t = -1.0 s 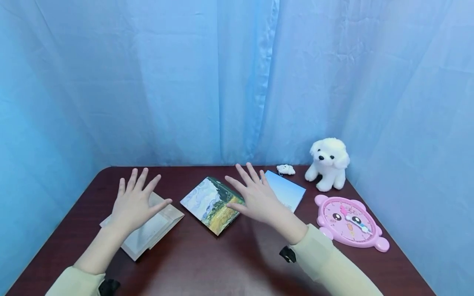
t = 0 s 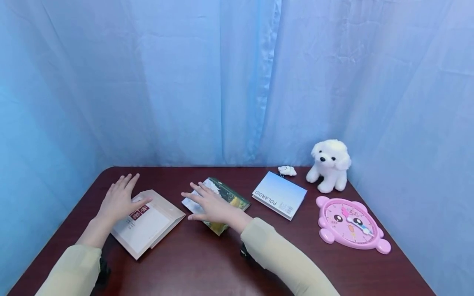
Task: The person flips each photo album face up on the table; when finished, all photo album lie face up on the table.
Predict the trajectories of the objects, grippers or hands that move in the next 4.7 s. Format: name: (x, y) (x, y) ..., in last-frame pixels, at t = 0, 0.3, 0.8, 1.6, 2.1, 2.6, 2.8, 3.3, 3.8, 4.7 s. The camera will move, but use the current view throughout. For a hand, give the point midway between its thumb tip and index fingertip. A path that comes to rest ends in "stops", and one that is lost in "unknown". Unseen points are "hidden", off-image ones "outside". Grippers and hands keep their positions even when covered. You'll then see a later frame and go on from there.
beige photo album with red Chinese characters: (146, 223) (146, 223) (146, 223) (146, 223) (149, 222) (153, 221) (156, 220) (158, 215) (162, 195) (171, 186)
left hand: (150, 186) (151, 191) (150, 197) (151, 199) (152, 194) (154, 192) (155, 191) (153, 187) (149, 174) (156, 166)
right hand: (190, 205) (185, 212) (183, 212) (181, 215) (181, 212) (180, 212) (180, 211) (177, 207) (179, 200) (180, 207)

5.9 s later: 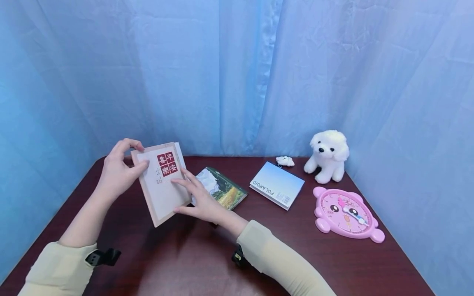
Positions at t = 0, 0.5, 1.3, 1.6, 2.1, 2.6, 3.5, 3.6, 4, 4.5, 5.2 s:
beige photo album with red Chinese characters: (163, 183) (158, 188) (159, 200) (157, 205) (151, 211) (149, 217) (148, 223) stops
left hand: (151, 154) (143, 159) (145, 178) (144, 186) (139, 194) (139, 198) (141, 206) (141, 206) (153, 190) (177, 181) (204, 176)
right hand: (178, 194) (187, 190) (187, 199) (186, 205) (182, 210) (180, 215) (180, 219) (180, 219) (187, 215) (216, 201) (244, 195)

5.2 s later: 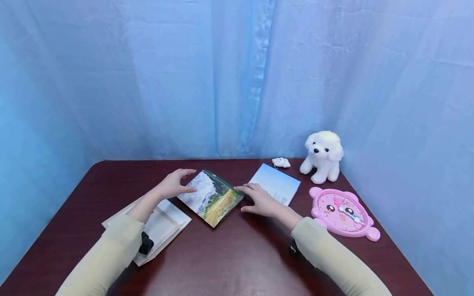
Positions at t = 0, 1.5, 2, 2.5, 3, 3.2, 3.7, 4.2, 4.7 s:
green photo album with landscape painting cover: (210, 198) (210, 199) (212, 199) (215, 199) (217, 198) (219, 196) (226, 189) (231, 179) (226, 180)
left hand: (201, 179) (210, 180) (210, 176) (212, 173) (213, 169) (213, 168) (215, 166) (215, 162) (211, 161)
right hand: (241, 197) (241, 193) (243, 191) (241, 192) (240, 190) (240, 188) (242, 182) (244, 185) (240, 192)

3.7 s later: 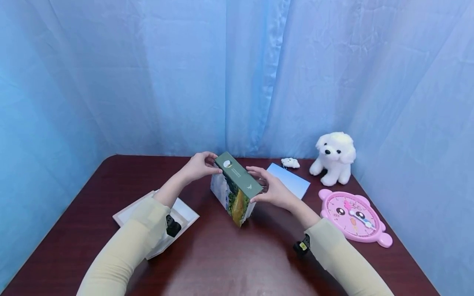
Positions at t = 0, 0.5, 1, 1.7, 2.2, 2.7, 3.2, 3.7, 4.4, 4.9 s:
green photo album with landscape painting cover: (236, 188) (241, 179) (236, 179) (234, 182) (234, 183) (230, 182) (227, 182) (228, 184) (226, 188) (226, 195)
left hand: (224, 164) (224, 161) (221, 159) (220, 161) (223, 159) (217, 163) (215, 161) (215, 164) (212, 169) (214, 178)
right hand: (252, 182) (254, 185) (250, 192) (244, 199) (241, 201) (244, 198) (254, 184) (254, 187) (248, 192) (246, 196)

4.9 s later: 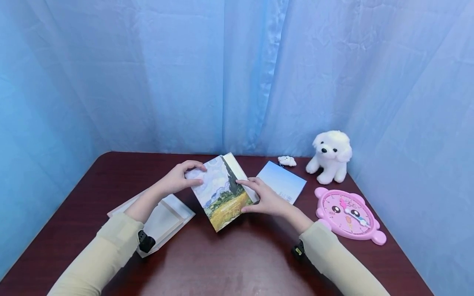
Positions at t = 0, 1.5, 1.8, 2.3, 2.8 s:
green photo album with landscape painting cover: (222, 192) (220, 206) stops
left hand: (210, 176) (207, 196) (207, 197) (213, 186) (231, 181)
right hand: (242, 194) (240, 205) (241, 206) (251, 199) (282, 183)

